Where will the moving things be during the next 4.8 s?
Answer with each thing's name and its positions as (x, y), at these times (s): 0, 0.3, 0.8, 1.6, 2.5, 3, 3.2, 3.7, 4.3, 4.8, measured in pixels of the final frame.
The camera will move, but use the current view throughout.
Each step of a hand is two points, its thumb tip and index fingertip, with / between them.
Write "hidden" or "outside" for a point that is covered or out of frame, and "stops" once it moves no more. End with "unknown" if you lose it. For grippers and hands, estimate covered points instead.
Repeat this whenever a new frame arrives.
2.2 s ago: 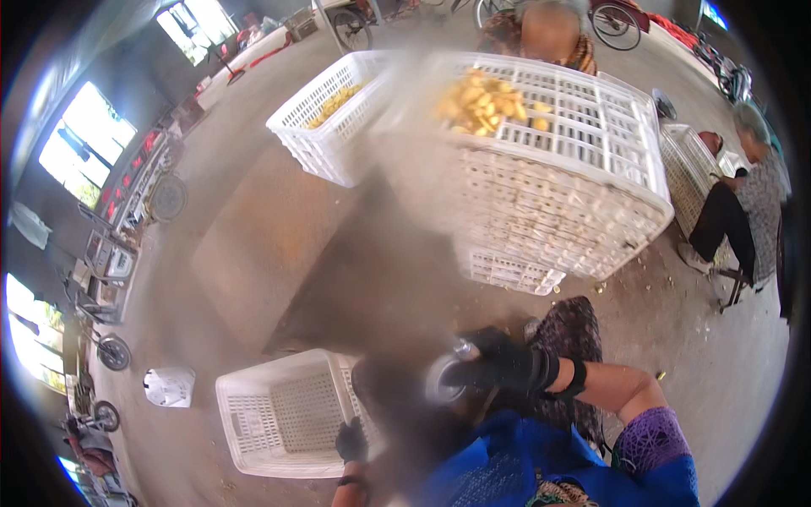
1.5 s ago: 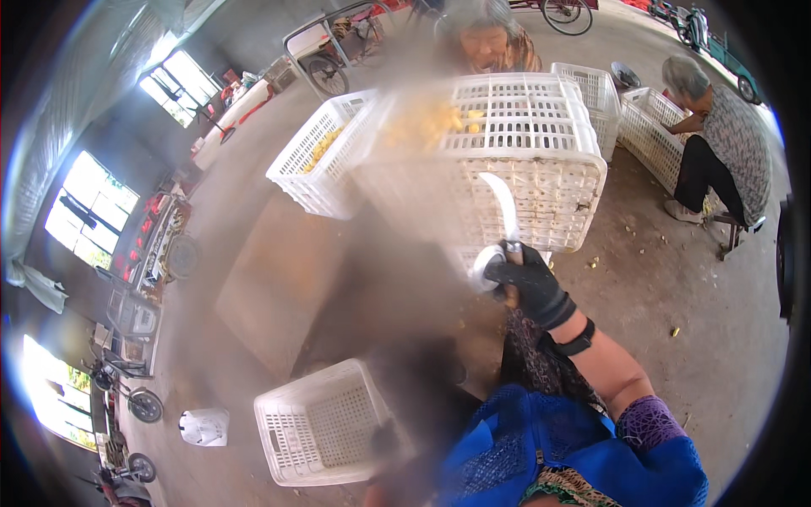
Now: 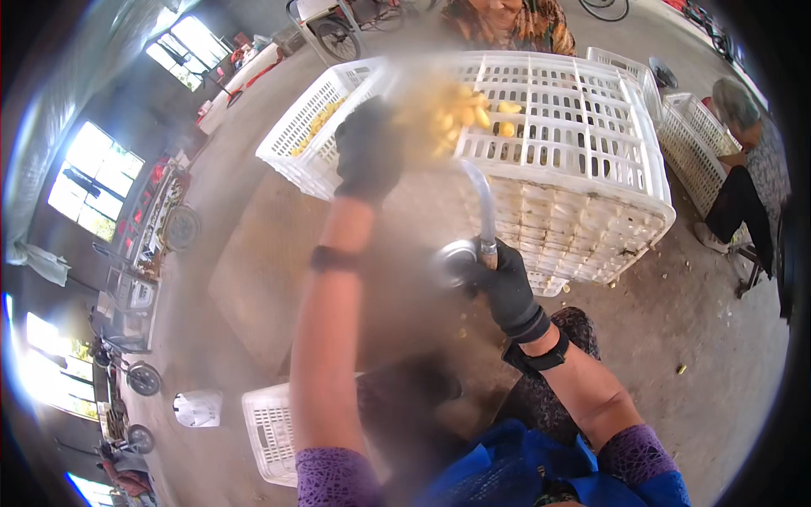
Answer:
curved knife with wooden handle: (487, 218) (514, 211) (469, 244) (476, 248) (476, 243) (467, 256) (496, 240) (474, 249) (451, 259) (470, 251)
round metal peeler: (456, 262) (479, 253) (444, 289) (452, 290) (453, 283) (447, 303) (465, 275) (447, 296) (433, 301) (451, 293)
yellow ginger piece: hidden (377, 266) (404, 318) (414, 329) (426, 329) (430, 329) (427, 326) (439, 329) (431, 331) (436, 325)
left hand: (397, 129)/(389, 110) (397, 293)/(395, 272) (426, 352)/(433, 330) (436, 360)/(424, 330) (437, 352)/(438, 338) (449, 361)/(446, 342) (443, 361)/(439, 341) (442, 337)/(442, 328) (440, 334)/(444, 320) (448, 328)/(451, 315)
right hand: (456, 271)/(457, 259) (474, 262)/(481, 255) (445, 297)/(440, 282) (455, 293)/(457, 279) (456, 285)/(458, 270) (448, 306)/(446, 289) (461, 280)/(462, 266) (451, 297)/(446, 290) (438, 301)/(436, 286) (454, 291)/(451, 279)

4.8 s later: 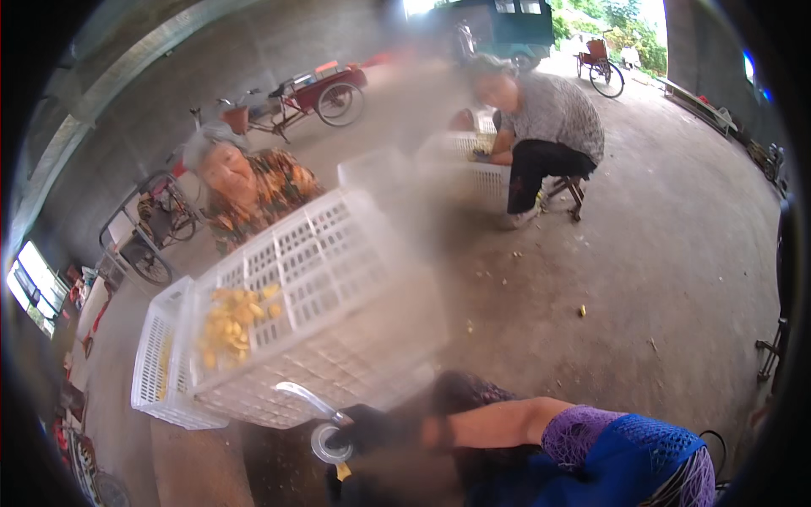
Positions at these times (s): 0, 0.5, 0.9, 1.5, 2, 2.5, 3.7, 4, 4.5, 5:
curved knife with wooden handle: (321, 406) (319, 394) (330, 396) (333, 378) (358, 430) (328, 408) (353, 381) (354, 388) (362, 375) (360, 377)
round metal peeler: (332, 442) (335, 440) (343, 437) (335, 425) (366, 482) (342, 451) (356, 423) (360, 436) (362, 422) (354, 415)
left hand: (352, 466)/(347, 457) (361, 482)/(349, 469) (368, 471)/(348, 453) (352, 477)/(353, 476) (351, 485)/(335, 471) (361, 478)/(338, 461) (365, 475)/(340, 461) (360, 479)/(345, 459) (367, 476)/(354, 465) (375, 480)/(353, 470)
right hand: (330, 440)/(325, 433) (340, 417)/(329, 428) (348, 438)/(345, 438) (350, 430)/(340, 425) (393, 492)/(376, 478) (344, 457)/(334, 445) (357, 427)/(352, 419) (363, 441)/(359, 432) (363, 423)/(357, 415) (355, 426)/(350, 417)

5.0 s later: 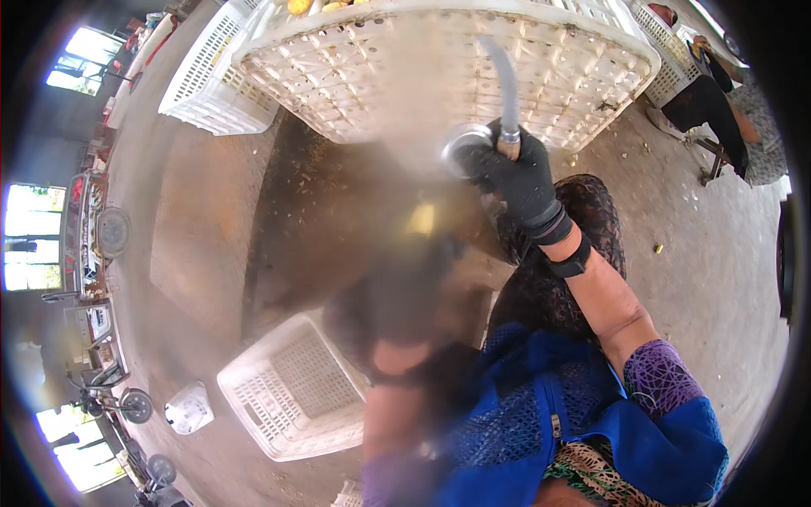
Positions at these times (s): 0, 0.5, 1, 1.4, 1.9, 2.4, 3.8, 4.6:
curved knife with wooden handle: (509, 109) (504, 114) (497, 112) (502, 116) (494, 119) (507, 107) (490, 124) (501, 122)
round metal peeler: (469, 151) (464, 169) (465, 155) (466, 169) (462, 174) (471, 148) (462, 183) (467, 163)
yellow ginger piece: (422, 219) (429, 214) (433, 221) (423, 212) (437, 209) (439, 216) (438, 213) (436, 202)
left hand: (435, 251)/(414, 224) (434, 228)/(425, 205) (433, 227)/(416, 201) (428, 230)/(420, 200) (454, 248)/(440, 222) (458, 255)/(448, 231) (452, 241)/(453, 220) (442, 229)/(421, 209)
right hand: (457, 166)/(463, 150) (465, 178)/(467, 165) (460, 168)/(469, 153) (472, 173)/(476, 161) (464, 181)/(468, 170) (474, 158)/(480, 141) (461, 185)/(464, 169) (471, 170)/(473, 159)

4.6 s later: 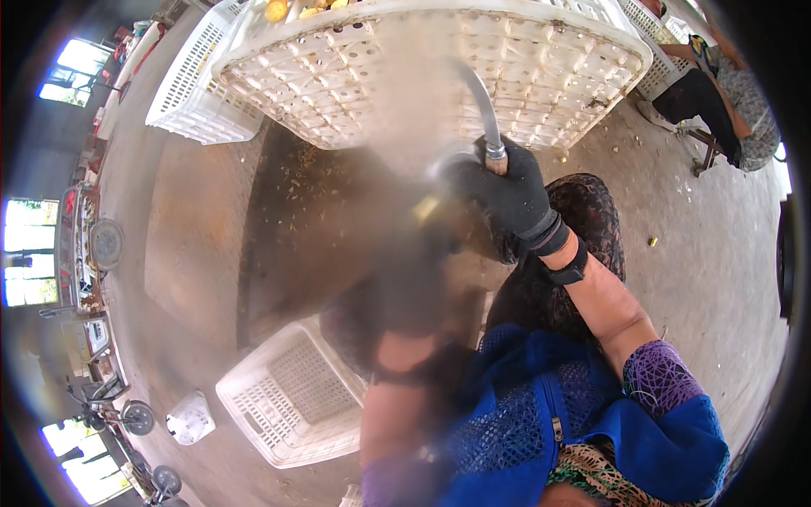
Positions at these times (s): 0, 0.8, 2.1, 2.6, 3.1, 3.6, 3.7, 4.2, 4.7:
curved knife with wooden handle: (488, 124) (473, 122) (496, 124) (472, 130) (451, 137) (488, 121) (503, 117) (483, 136) (472, 137)
round metal peeler: (454, 167) (446, 175) (457, 184) (450, 187) (431, 193) (467, 180) (466, 176) (449, 192) (443, 202)
yellow ginger piece: (424, 208) (422, 217) (425, 227) (425, 229) (425, 228) (432, 219) (427, 222) (425, 224) (432, 237)
left hand: (431, 236)/(409, 216) (440, 232)/(443, 223) (440, 264)/(422, 233) (443, 251)/(429, 222) (436, 251)/(436, 239) (431, 251)/(429, 228) (431, 252)/(429, 224) (438, 260)/(440, 248) (436, 260)/(435, 233)
right hand: (458, 174)/(460, 163) (446, 178)/(458, 170) (455, 190)/(459, 178) (456, 192)/(453, 186) (434, 191)/(434, 187) (464, 191)/(459, 192) (463, 186)/(463, 180) (449, 185)/(455, 177) (443, 205)/(451, 196)

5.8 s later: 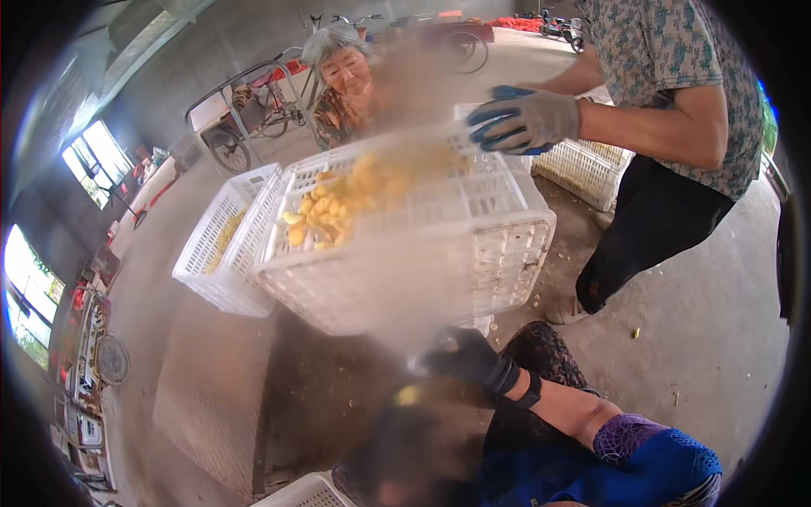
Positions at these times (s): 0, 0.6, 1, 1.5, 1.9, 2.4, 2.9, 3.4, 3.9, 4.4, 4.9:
curved knife with wooden handle: hidden hidden (444, 311) (451, 313) (431, 376) (420, 399) (429, 371) (428, 346) (442, 338) (421, 400) (436, 378)
round metal peeler: (424, 359) (427, 362) (429, 364) (426, 358) hidden hidden hidden (425, 378) (429, 365) hidden hidden
yellow ginger piece: (407, 395) (411, 392) (413, 390) (408, 395) (396, 395) (397, 397) (393, 405) (377, 409) (396, 398) stops
left hand: (412, 409)/(415, 399) (423, 415)/(428, 410) (434, 418)/(427, 404) (438, 421)/(420, 409) (427, 428)/(412, 415) (416, 427)/(409, 420) (409, 431)/(402, 417) (390, 419)/(386, 404) (413, 423)/(410, 413) (413, 423)/(405, 407) (408, 425)/(397, 404)
right hand: (429, 361)/(432, 355) (431, 373)/(423, 365) (433, 369)/(429, 353) (428, 363)/(426, 353) (433, 379)/(429, 366) (435, 395)/(421, 384) (437, 370)/(434, 360) (431, 378)/(430, 369) (434, 366)/(434, 356) (441, 390)/(427, 381) (437, 380)/(432, 369)

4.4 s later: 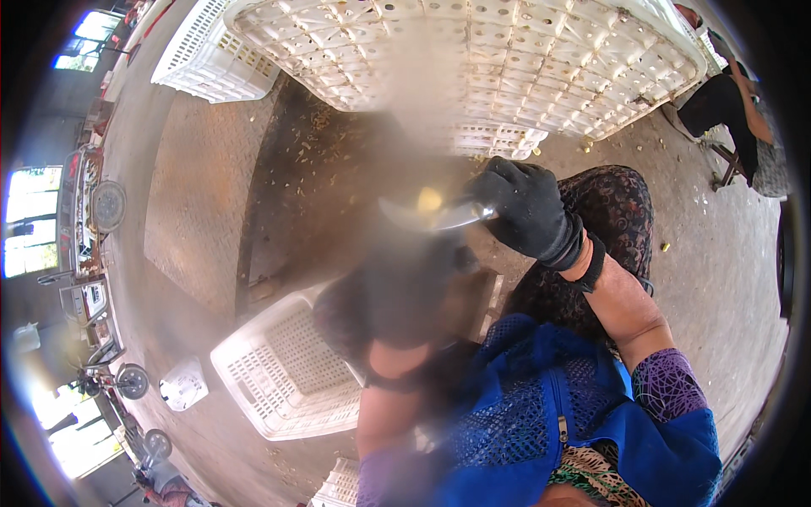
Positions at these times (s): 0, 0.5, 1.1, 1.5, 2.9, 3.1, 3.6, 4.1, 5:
curved knife with wooden handle: (454, 217) (481, 191) (470, 173) (457, 207) (459, 209) (458, 216) (470, 198) (499, 142) (480, 136)
yellow ginger piece: (430, 202) (426, 211) (432, 218) (423, 202) (423, 205) (422, 207) (420, 210) (356, 212) hidden
left hand: (442, 252)/(436, 226) (435, 254)/(426, 218) (436, 253)/(430, 219) (438, 248)/(442, 219) (460, 250)/(434, 222) (469, 261)/(439, 233) (461, 267)/(441, 238) (354, 240)/(367, 206) (259, 165)/(235, 136)
right hand: (482, 210)/(470, 192) (482, 194)/(480, 176) (479, 192)/(474, 169) (470, 207)/(460, 192) (476, 211)/(463, 195) (476, 214)/(465, 198) (475, 199)/(471, 181) (493, 154)/(499, 140) (464, 194)/(467, 193)

